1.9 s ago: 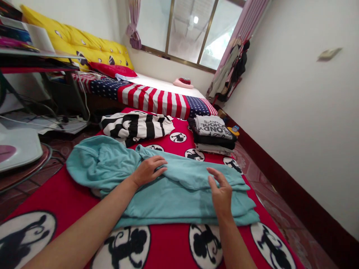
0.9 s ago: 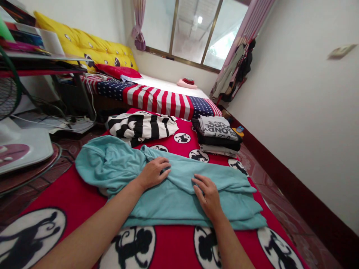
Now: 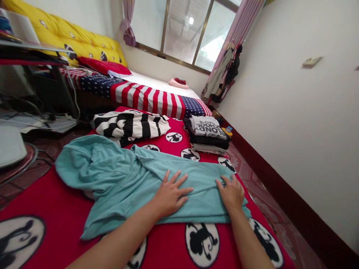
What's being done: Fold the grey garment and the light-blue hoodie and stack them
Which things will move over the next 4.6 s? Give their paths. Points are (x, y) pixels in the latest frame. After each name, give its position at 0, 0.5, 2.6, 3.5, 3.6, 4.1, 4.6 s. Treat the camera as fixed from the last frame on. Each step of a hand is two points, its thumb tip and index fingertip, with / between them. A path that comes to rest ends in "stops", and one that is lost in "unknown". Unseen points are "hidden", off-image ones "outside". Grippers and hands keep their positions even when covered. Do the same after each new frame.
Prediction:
light-blue hoodie: (165, 185) (168, 187) (174, 190) (182, 191) stops
left hand: (188, 199)/(194, 190) (190, 200)/(194, 189) (105, 146)/(124, 144) (164, 192)/(171, 176) (165, 197)/(173, 179) (173, 217)/(182, 195) (177, 233)/(185, 204)
right hand: (219, 179)/(223, 176) (225, 179)/(241, 179) (183, 181)/(182, 174) (200, 177)/(200, 170) (201, 178)/(201, 170) (183, 196)/(183, 196) (186, 181)/(191, 172)

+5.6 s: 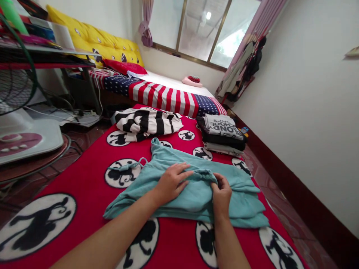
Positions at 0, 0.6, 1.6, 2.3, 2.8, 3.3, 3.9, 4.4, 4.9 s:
light-blue hoodie: (191, 187) (192, 187) (192, 186) (163, 181) (160, 183) (164, 180) stops
left hand: (188, 181)/(196, 172) (194, 197)/(198, 178) (198, 213)/(206, 194) (119, 156)/(127, 152) (194, 182)/(197, 163) (188, 168)/(188, 154) (166, 165)/(167, 152) stops
right hand: (212, 180)/(213, 174) (207, 178)/(209, 171) (252, 190)/(250, 188) (147, 193)/(155, 168) (196, 170)/(193, 160) unknown

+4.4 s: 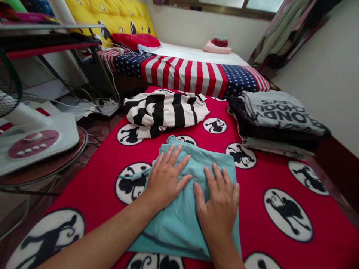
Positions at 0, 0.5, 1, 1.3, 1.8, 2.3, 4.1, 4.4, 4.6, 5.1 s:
light-blue hoodie: (188, 202) (188, 207) (188, 207) (187, 212) (188, 215) (189, 202) hidden (284, 114) (282, 109) (298, 114)
left hand: (191, 176)/(191, 157) (190, 175)/(191, 157) (190, 175)/(189, 159) (187, 178)/(187, 160) (181, 215)/(170, 217) (212, 167)/(212, 156) (184, 160)/(185, 157) stops
right hand: (198, 184)/(205, 168) (199, 183)/(205, 168) (200, 184)/(204, 171) (203, 186)/(207, 171) (219, 184)/(228, 171) (222, 183)/(233, 173) unknown

